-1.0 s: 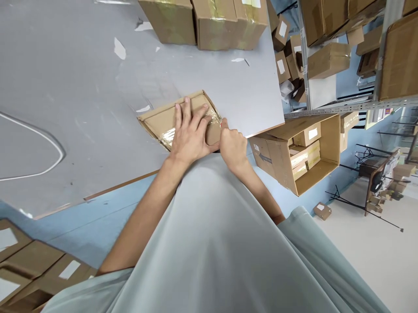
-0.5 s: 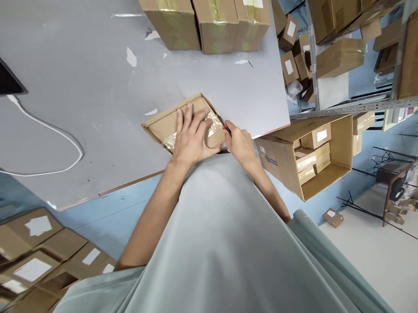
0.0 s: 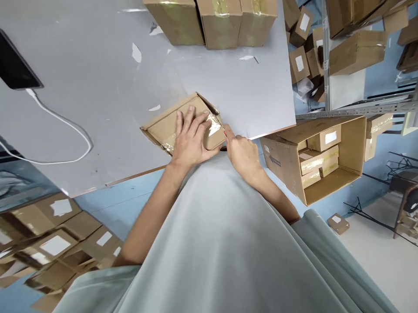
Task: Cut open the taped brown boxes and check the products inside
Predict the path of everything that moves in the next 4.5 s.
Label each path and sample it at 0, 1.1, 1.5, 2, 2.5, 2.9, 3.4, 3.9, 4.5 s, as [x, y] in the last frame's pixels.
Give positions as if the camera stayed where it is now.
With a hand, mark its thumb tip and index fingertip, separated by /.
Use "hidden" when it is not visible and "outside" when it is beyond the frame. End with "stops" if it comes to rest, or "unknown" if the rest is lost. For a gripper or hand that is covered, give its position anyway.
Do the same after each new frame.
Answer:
small brown cardboard shipping box: [183, 126] [170, 145] [163, 133] [195, 123] [203, 133] [208, 131] [156, 118] [158, 136] [156, 124]
red and black utility knife: [224, 130] [246, 118] stops
left hand: [221, 146]/[215, 122] [116, 151]/[114, 151] [112, 143]/[115, 144] [172, 136]/[164, 130] unknown
right hand: [229, 140]/[224, 124] [227, 116]/[228, 115] [202, 115]/[204, 121] [223, 109]/[225, 104] [231, 111]/[232, 112] [245, 111]/[241, 116] [211, 112]/[212, 116] [182, 141]/[194, 129] [200, 109]/[201, 108]

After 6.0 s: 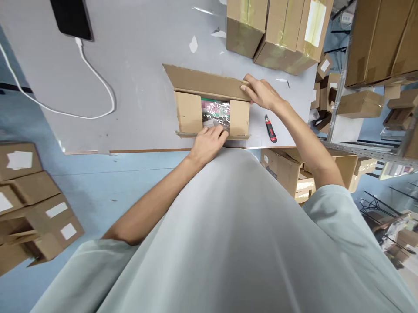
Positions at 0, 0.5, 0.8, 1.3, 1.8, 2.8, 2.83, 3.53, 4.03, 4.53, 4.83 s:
small brown cardboard shipping box: [212, 111] [213, 111] [212, 121] [209, 123] [219, 116] [227, 123] [226, 122] [184, 123] stops
green product box with pink bottle picture: [214, 103] [214, 103] [214, 103] [214, 103] [216, 110] [235, 113] [235, 112] hidden hidden hidden hidden
clear crinkled plastic packing wrap: [216, 113] [216, 113] [216, 113] [216, 113] [216, 113] [216, 113] [216, 113] [231, 127] [216, 122] [221, 120] [224, 118]
left hand: [225, 139]/[226, 140] [216, 146]/[221, 133] [212, 147]/[212, 132] [198, 142]/[194, 118] [224, 128]/[226, 118] [219, 115]/[223, 109] [218, 115]/[223, 109] [160, 61]/[143, 40] [100, 58]/[78, 41] outside [2, 75]/[27, 77]
right hand: [239, 88]/[242, 85] [231, 97]/[228, 98] [221, 138]/[223, 127] [236, 134]/[239, 106] [230, 129]/[233, 94] [232, 130]/[234, 105] [231, 130]/[234, 105] [226, 115]/[229, 91] [227, 122]/[227, 123] unknown

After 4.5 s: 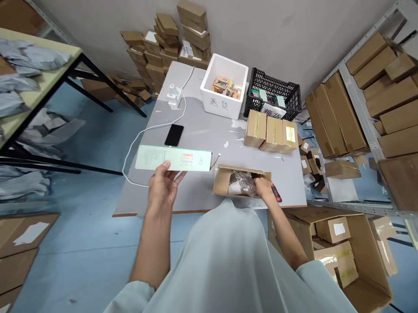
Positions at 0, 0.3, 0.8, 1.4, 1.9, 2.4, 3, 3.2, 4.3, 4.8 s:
green product box with pink bottle picture: [174, 159] [179, 169] [192, 176] [212, 174] [232, 171] [245, 172] [248, 173] [244, 175] [278, 173] [283, 173]
left hand: [170, 163]/[169, 161] [175, 171]/[176, 170] [186, 176]/[184, 167] [194, 175]/[195, 163] [209, 174]/[205, 161] [215, 180]/[203, 161] [215, 189]/[202, 168] unknown

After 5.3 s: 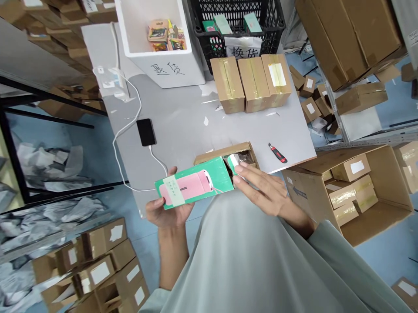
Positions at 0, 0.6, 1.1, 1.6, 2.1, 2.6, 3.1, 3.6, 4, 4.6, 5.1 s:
green product box with pink bottle picture: [195, 183] [195, 185] [195, 186] [196, 189] [198, 190] [196, 187] [206, 189] [188, 190] [175, 198] [160, 208] [158, 201]
left hand: [164, 196]/[171, 169] [161, 197]/[169, 170] [163, 196]/[171, 167] [163, 195]/[177, 169] [162, 193]/[179, 172] [163, 196]/[177, 173] [178, 188]/[199, 180] [175, 204]/[190, 188] [160, 208]/[182, 197] [146, 227]/[170, 209] [155, 224]/[171, 197]
right hand: [237, 185]/[224, 186] [241, 185]/[229, 185] [237, 193]/[230, 193] [241, 198]/[230, 202] [238, 202]/[231, 202] [233, 205]/[226, 194] [214, 185]/[218, 170] [181, 168]/[180, 156] [166, 182]/[174, 167] [140, 196]/[157, 171] [137, 192]/[155, 166]

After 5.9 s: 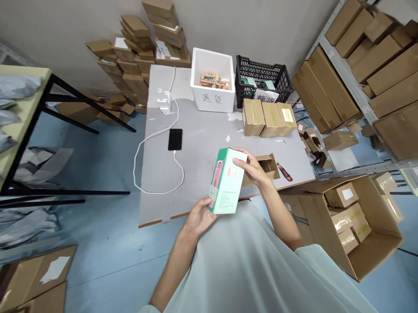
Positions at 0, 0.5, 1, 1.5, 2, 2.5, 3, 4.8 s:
green product box with pink bottle picture: [227, 181] [239, 176] [247, 167] [247, 168] [245, 172] [231, 182] [243, 152] [254, 135]
left hand: [214, 197]/[221, 185] [243, 188]/[240, 176] [265, 175]/[248, 162] [264, 169]/[252, 161] [250, 173]/[250, 170] [231, 150]/[238, 158] [243, 158]/[242, 159] unknown
right hand: [231, 160]/[231, 152] [261, 153]/[252, 146] [266, 142]/[261, 136] [266, 142]/[261, 138] [269, 143]/[261, 137] [248, 200]/[243, 201] [255, 147]/[255, 135] [270, 125]/[265, 124]

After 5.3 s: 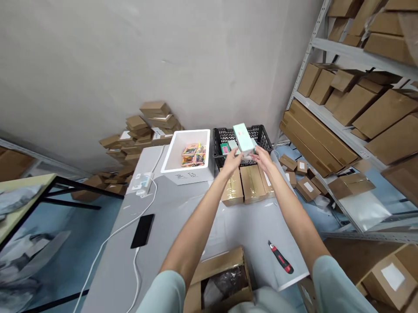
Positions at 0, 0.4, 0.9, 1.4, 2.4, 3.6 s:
small brown cardboard shipping box: [217, 283] [217, 283] [224, 284] outside hidden outside
clear crinkled plastic packing wrap: [225, 284] [225, 284] [233, 279] outside hidden outside
left hand: [245, 153]/[241, 147] [191, 230]/[190, 230] [181, 287]/[196, 281] outside unknown
right hand: [252, 151]/[251, 147] [261, 220]/[259, 221] [253, 267]/[248, 266] outside unknown

